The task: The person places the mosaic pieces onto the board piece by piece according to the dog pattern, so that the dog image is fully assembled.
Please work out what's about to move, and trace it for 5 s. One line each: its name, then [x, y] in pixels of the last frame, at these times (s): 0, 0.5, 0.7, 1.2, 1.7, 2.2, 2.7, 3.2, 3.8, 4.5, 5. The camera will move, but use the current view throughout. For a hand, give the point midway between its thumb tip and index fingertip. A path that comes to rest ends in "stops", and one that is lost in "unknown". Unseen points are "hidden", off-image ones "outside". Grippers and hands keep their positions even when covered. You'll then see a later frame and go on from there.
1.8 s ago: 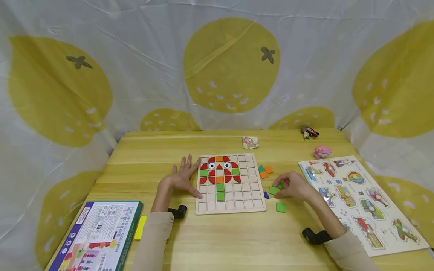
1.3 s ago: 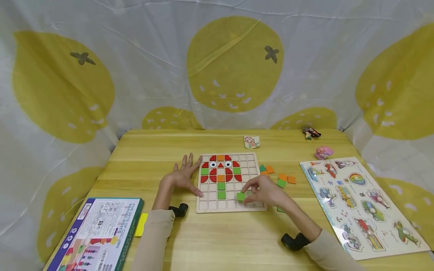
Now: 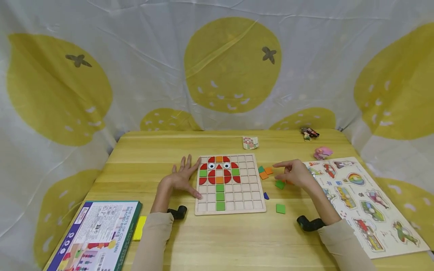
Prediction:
orange square tile: [269, 171] [274, 173] [255, 174] [230, 187] stops
orange square tile: [281, 178] [281, 178] [281, 178] [281, 178] [281, 178] [283, 178] [276, 173] [276, 173] [243, 184] [238, 187] [238, 187]
right hand: [267, 173] [268, 174] [250, 177] [225, 188] [228, 186] [278, 179] [270, 171] [272, 172] [241, 186] [242, 182] [288, 180]

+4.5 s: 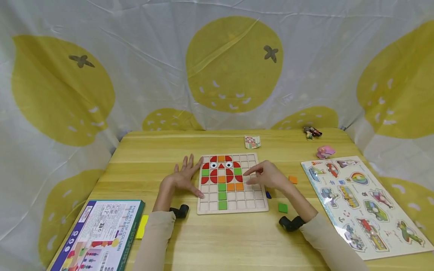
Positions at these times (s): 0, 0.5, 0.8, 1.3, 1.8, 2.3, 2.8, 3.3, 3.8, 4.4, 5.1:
orange square tile: [293, 179] [293, 178] [293, 177] [234, 194] stops
orange square tile: [266, 175] [266, 175] [266, 175] [266, 175] [266, 175] [266, 175] [266, 176] [242, 194] stops
teal quarter-circle tile: [263, 169] [263, 169] [263, 169] [263, 169] [263, 169] [263, 169] [263, 169] [263, 169] [265, 170] [266, 171] [251, 185]
right hand: [243, 181] [289, 179] [286, 179] [231, 195] [227, 197] [263, 177] [260, 180] [239, 197] [248, 179] [263, 173] [248, 186]

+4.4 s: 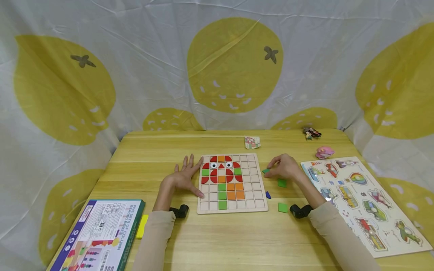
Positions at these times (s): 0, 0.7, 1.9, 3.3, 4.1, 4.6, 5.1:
teal quarter-circle tile: [266, 171] [251, 185] stops
dark blue curved tile: [268, 195] [268, 195] [267, 193] [256, 187] stops
green square tile: [282, 184] [282, 184] [282, 184] [282, 184] [281, 184] [273, 183] [249, 194]
right hand: [262, 173] [248, 186] [264, 195] [252, 189] [278, 185] [269, 185] [247, 196]

